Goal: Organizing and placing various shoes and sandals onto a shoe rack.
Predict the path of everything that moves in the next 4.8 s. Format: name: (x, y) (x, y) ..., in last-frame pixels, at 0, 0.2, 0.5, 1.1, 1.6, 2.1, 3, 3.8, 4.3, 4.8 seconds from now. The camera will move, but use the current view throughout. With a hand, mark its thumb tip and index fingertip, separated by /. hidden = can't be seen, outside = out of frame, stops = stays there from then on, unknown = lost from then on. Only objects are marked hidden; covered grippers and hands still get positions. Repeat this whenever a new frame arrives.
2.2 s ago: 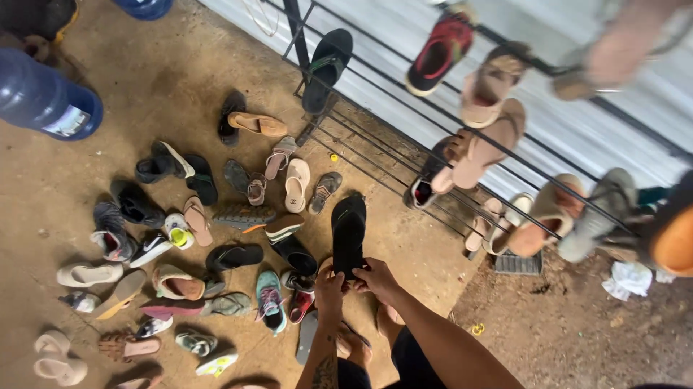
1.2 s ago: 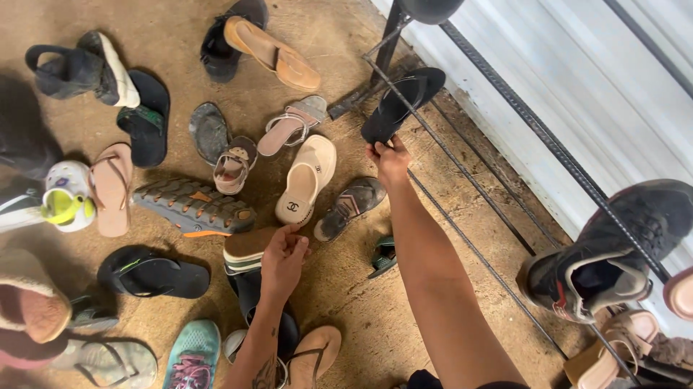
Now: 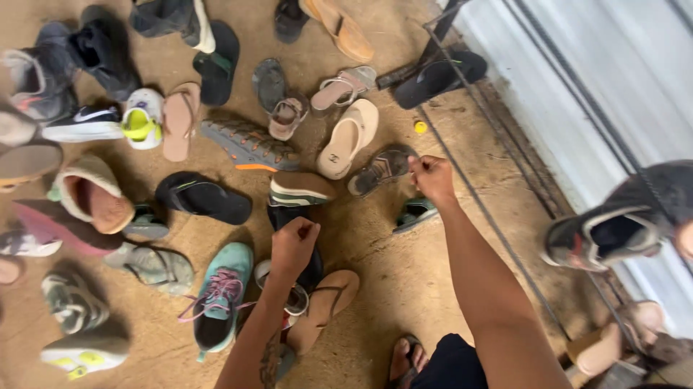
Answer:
small green and blue sandal: (415, 214) (415, 214) (415, 214) (415, 214) (412, 236) (413, 229) (438, 258) outside hidden hidden
left hand: (314, 222)/(307, 224) (330, 244)/(328, 244) (330, 257)/(327, 247) (324, 258)/(321, 250) (327, 260)/(324, 253) (357, 263)/(354, 256) (423, 244)/(416, 236) (595, 260)/(604, 267) unknown
right hand: (407, 160)/(406, 172) (420, 194)/(420, 181) (412, 219)/(409, 193) (419, 222)/(411, 195) (426, 236)/(417, 213) (420, 236)/(428, 229) (480, 265)/(480, 264) outside unknown

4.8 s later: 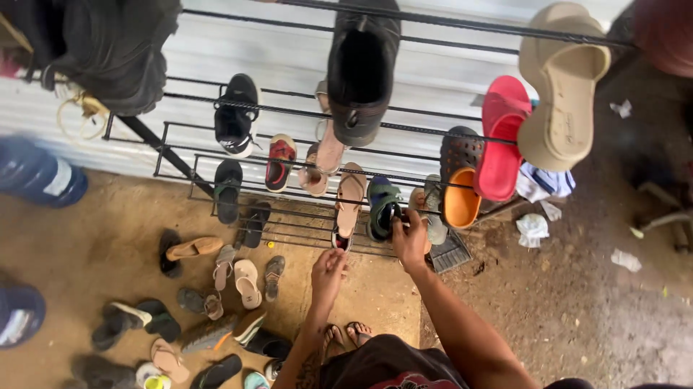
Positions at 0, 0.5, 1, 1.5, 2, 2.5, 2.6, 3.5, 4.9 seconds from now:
small green and blue sandal: (382, 207) (377, 204) (321, 218) (319, 223) (326, 248) (305, 245) (297, 236) (291, 198) (300, 171)
left hand: (342, 255)/(343, 253) (345, 245)/(345, 242) (318, 234)/(318, 234) (319, 240)/(316, 236) (326, 270)/(322, 262) (301, 264)/(301, 258) (291, 253)/(292, 249) (282, 193)/(284, 193) (243, 372)/(245, 369)
right hand: (395, 218)/(400, 210) (394, 214)/(397, 205) (337, 225)/(339, 215) (334, 232)/(338, 220) (340, 264)/(341, 253) (333, 270)/(333, 258) (333, 262)/(331, 251) (318, 251)/(318, 246) (292, 330)/(285, 299)

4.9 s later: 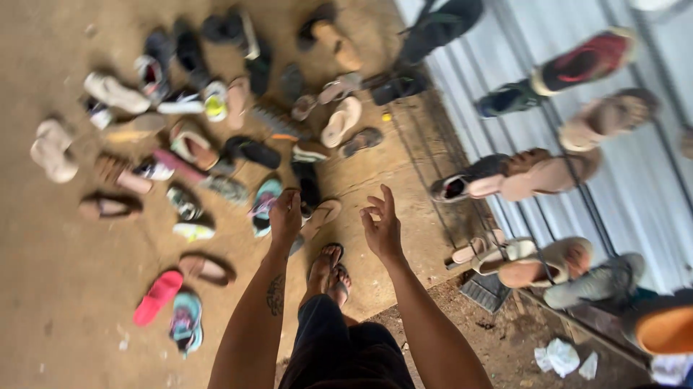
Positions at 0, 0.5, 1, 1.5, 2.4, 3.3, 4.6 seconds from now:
teal sneaker with pink laces: (186, 322) (186, 322) (186, 322) (182, 325) (178, 319) (363, 271) outside
left hand: (297, 193)/(297, 193) (191, 298)/(197, 299) (184, 348)/(188, 350) (204, 343)/(182, 344) (184, 368)/(167, 367) (333, 354)/(324, 340) outside
right hand: (364, 212)/(384, 186) (242, 271)/(248, 237) (187, 319)/(186, 311) (196, 307)/(193, 303) (190, 322)/(189, 304) (347, 331)/(409, 294) outside

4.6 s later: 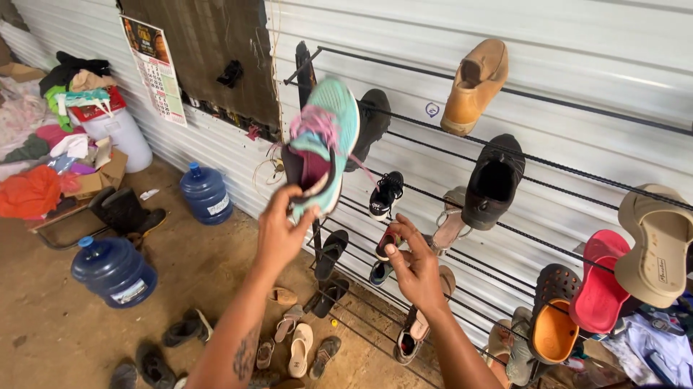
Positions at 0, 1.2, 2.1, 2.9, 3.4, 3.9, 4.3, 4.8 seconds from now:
teal sneaker with pink laces: (321, 146) (383, 59) hidden hidden hidden hidden hidden hidden
left hand: (314, 206)/(302, 193) (378, 91)/(367, 60) (259, 317)/(263, 321) outside outside outside outside outside
right hand: (388, 244)/(389, 224) (415, 198)/(422, 190) (363, 311)/(361, 302) outside outside outside outside outside

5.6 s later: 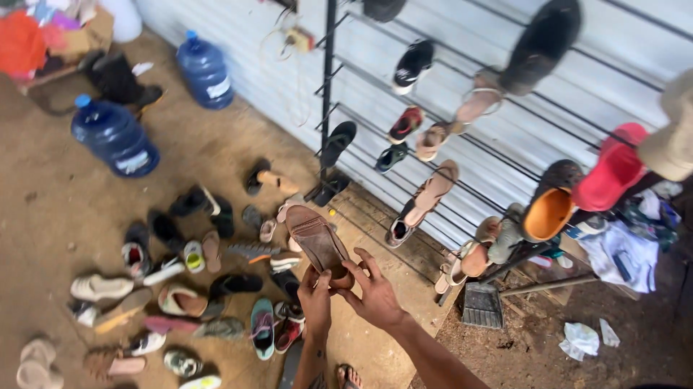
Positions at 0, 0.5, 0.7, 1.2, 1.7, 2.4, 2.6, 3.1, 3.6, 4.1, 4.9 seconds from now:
brown loafer: (318, 243) (416, 198) (445, 189) (462, 197) (450, 216) (406, 229) (401, 237) (388, 227) (381, 197) (391, 182) (396, 177)
left hand: (325, 271)/(323, 259) (396, 233)/(392, 218) (419, 224)/(419, 210) (421, 230)/(426, 226) (415, 239)/(415, 236) (397, 236)/(389, 234) (395, 239)/(387, 238) (384, 241)/(375, 240) (348, 243)/(341, 240) (326, 242)/(320, 241) (290, 306)/(274, 301)
right hand: (341, 292)/(346, 263) (398, 261)/(415, 239) (415, 252)/(441, 238) (432, 258)/(463, 251) (423, 261)/(451, 257) (399, 259)/(411, 252) (392, 263)/(406, 255) (385, 253)/(386, 251) (376, 212)/(380, 211) (380, 195)/(383, 192) (318, 260)/(322, 240)

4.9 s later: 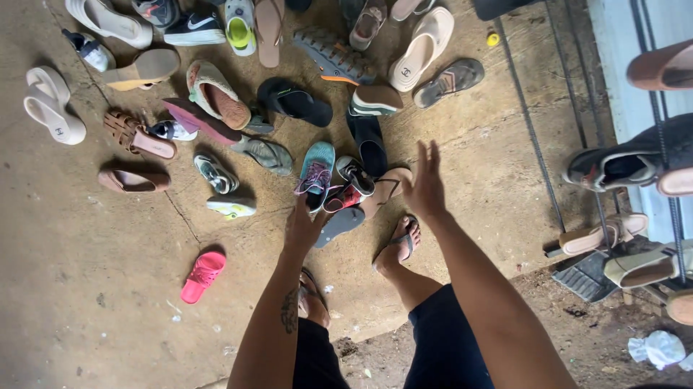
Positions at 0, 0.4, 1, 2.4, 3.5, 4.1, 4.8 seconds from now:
dark navy thick-soled sandal: (367, 140) (367, 140) (376, 187) (453, 226) (571, 151) (628, 94) (595, 102)
small black and white sneaker: (355, 175) (355, 175) (355, 175) (355, 175) (355, 175) (355, 175) (368, 203)
left hand: (324, 212)/(306, 192) (321, 203)/(308, 187) (353, 163)/(345, 145) (435, 235)/(435, 206) (406, 208)/(401, 187) (372, 202)/(362, 181) (388, 173)/(375, 153)
right hand: (398, 171)/(423, 139) (377, 180)/(385, 154) (391, 185)/(390, 184) (449, 243)/(453, 235) (533, 158)/(537, 156) (584, 101)/(587, 101) (380, 211)/(383, 196)

